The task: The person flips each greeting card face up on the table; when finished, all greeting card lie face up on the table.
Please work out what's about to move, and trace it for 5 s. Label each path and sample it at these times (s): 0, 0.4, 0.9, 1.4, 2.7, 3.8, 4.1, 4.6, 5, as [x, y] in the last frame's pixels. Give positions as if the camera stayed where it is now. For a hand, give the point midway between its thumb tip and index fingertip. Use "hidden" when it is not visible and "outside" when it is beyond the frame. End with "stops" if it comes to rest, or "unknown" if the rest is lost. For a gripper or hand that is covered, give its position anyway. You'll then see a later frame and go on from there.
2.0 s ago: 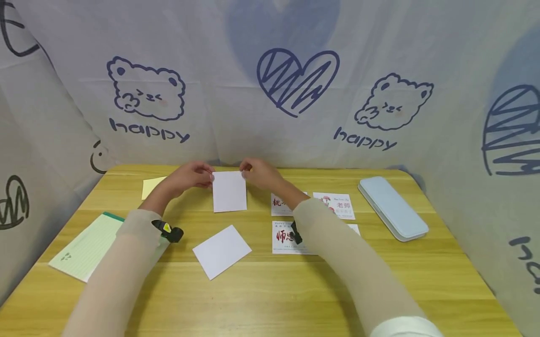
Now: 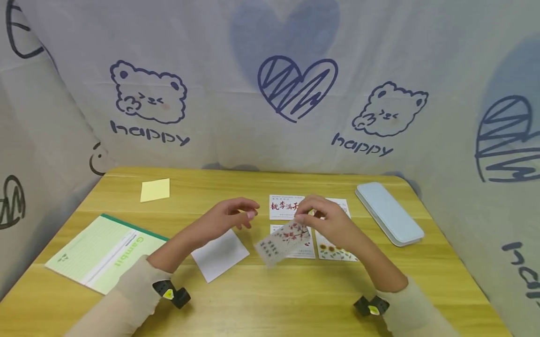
plum blossom greeting card: [284, 242] [290, 226] [273, 222] [245, 203] stops
left hand: [256, 210] [261, 214] [250, 205] [231, 185] [229, 193] [218, 237] stops
right hand: [294, 216] [302, 204] [286, 203] [261, 190] [257, 195] [225, 234] [228, 237] [232, 237] [235, 230]

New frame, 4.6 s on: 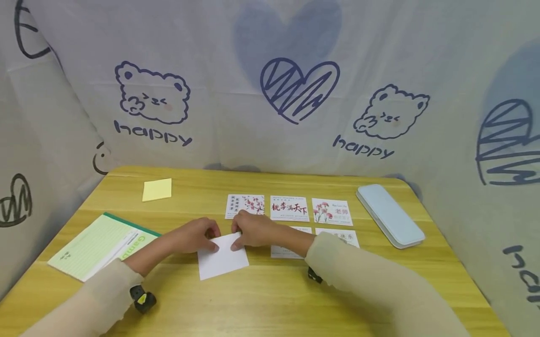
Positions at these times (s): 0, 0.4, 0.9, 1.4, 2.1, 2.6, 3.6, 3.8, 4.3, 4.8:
pink carnation greeting card: [223, 256] [224, 254] [239, 255] [263, 247] [277, 237] [271, 241] [280, 224] [279, 217] [275, 218] [269, 203]
left hand: [219, 239] [222, 236] [228, 233] [247, 227] [256, 218] [253, 215] [251, 206] [253, 207] [255, 211] [249, 200]
right hand: [233, 237] [237, 230] [257, 229] [276, 223] [291, 215] [291, 224] [296, 208] [300, 202] [297, 203] [292, 201]

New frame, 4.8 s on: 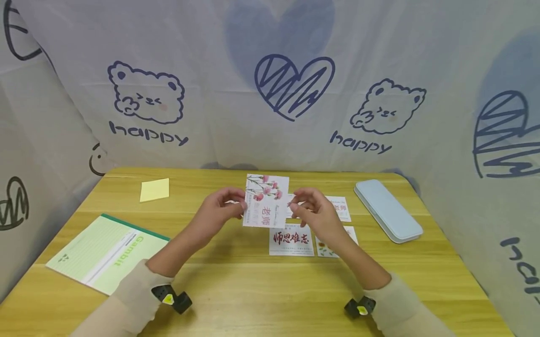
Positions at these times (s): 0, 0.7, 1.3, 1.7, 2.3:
pink carnation greeting card: [266, 201] [267, 195] [260, 239] [244, 239] [242, 237]
left hand: [246, 199] [241, 190] [241, 213] [228, 219] [229, 219]
right hand: [289, 199] [290, 198] [272, 214] [261, 217] [259, 220]

